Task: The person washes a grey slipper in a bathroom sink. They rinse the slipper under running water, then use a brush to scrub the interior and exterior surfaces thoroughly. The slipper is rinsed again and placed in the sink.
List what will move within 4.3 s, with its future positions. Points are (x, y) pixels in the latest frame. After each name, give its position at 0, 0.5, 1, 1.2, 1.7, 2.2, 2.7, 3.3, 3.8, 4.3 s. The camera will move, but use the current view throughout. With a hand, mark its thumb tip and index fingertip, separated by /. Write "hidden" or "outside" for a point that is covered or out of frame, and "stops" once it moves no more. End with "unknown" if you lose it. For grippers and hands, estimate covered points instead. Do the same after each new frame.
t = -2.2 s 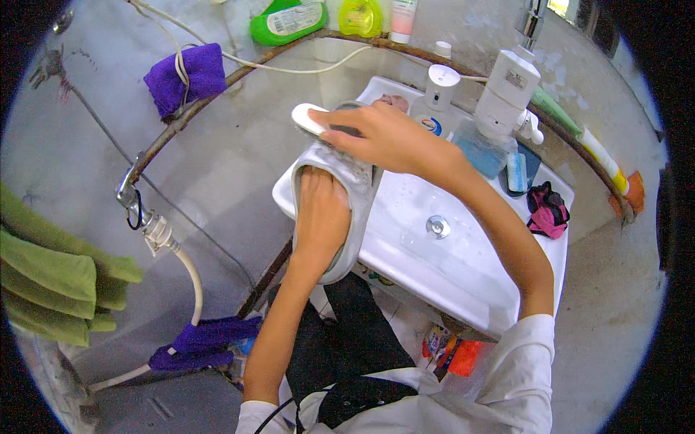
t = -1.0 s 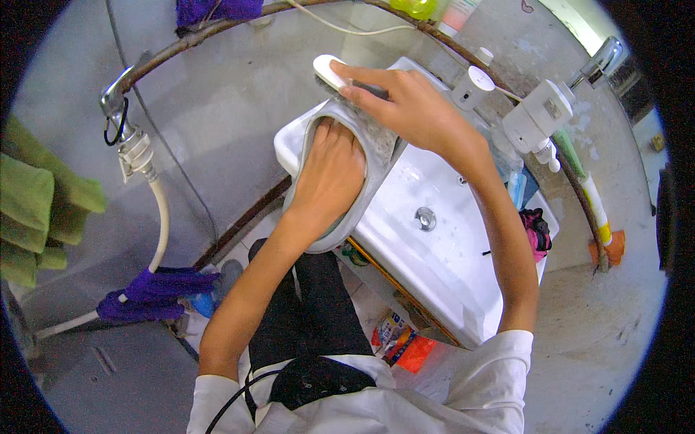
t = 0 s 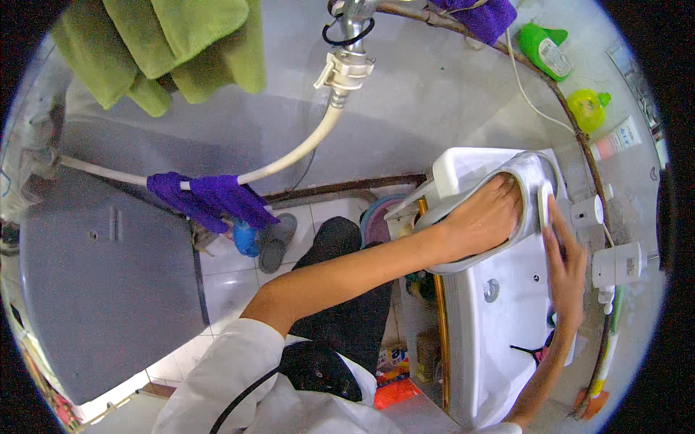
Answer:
grey slipper: (502, 208) (494, 212) (488, 210) (487, 210) (488, 210) (486, 210) (484, 215) (492, 203) (473, 199) (470, 188)
white scrub brush with grey grip: (546, 215) (543, 217) (544, 184) (547, 199) (548, 218) (531, 147) (520, 148) (558, 297) (525, 305) (533, 307)
left hand: (507, 218)/(511, 195) (502, 216)/(505, 196) (500, 213)/(506, 194) (498, 215)/(503, 195) (498, 215)/(507, 194) (497, 214)/(503, 195) (494, 212)/(500, 192) (488, 210)/(500, 192) (457, 207)/(479, 188) (455, 196)/(480, 171)
right hand: (546, 226)/(548, 197) (544, 224)/(547, 195) (546, 197)/(546, 171) (547, 212)/(548, 186) (547, 228)/(552, 205) (539, 159)/(533, 141) (527, 165)/(522, 141) (551, 314)/(568, 291) (521, 320)/(523, 309) (527, 324)/(535, 311)

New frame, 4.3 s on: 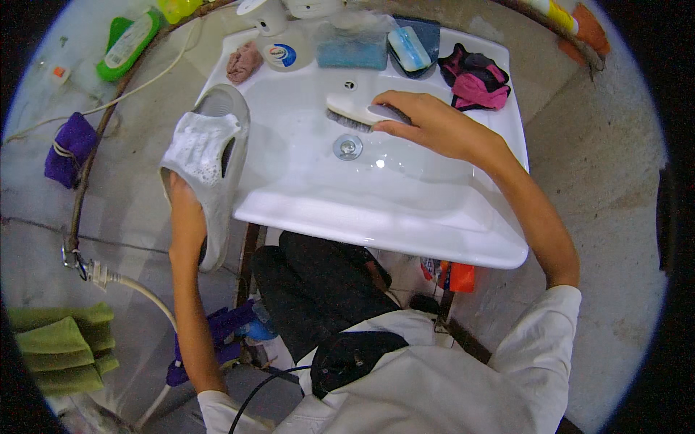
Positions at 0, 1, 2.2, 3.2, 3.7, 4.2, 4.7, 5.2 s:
grey slipper: (206, 168) (325, 126) (328, 125) (331, 156) (330, 157) (329, 148) (336, 142) (335, 142)
white scrub brush with grey grip: (364, 112) (365, 51) (376, 98) (322, 127) (333, 131) (333, 124) (357, 115) (366, 116)
left hand: (209, 186)/(193, 156) (301, 144)/(301, 140) (318, 151)/(312, 152) (328, 157)/(331, 148) (325, 177)/(328, 173) (319, 168)/(316, 167) stops
right hand: (380, 127)/(379, 105) (387, 75)/(378, 42) (384, 112)/(365, 100) (343, 139)/(321, 125) (356, 142)/(330, 132) (355, 134)/(330, 124) (375, 124)/(354, 113) (381, 127)/(359, 115)

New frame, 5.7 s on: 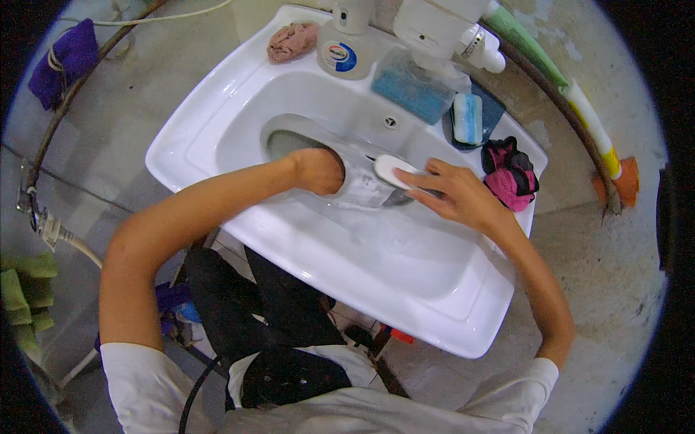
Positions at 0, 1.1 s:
grey slipper: (347, 165) (357, 176)
white scrub brush with grey grip: (402, 175) (496, 41)
left hand: (319, 188)/(315, 184) (333, 141)/(354, 122)
right hand: (412, 196)/(393, 174) (494, 88)/(504, 38)

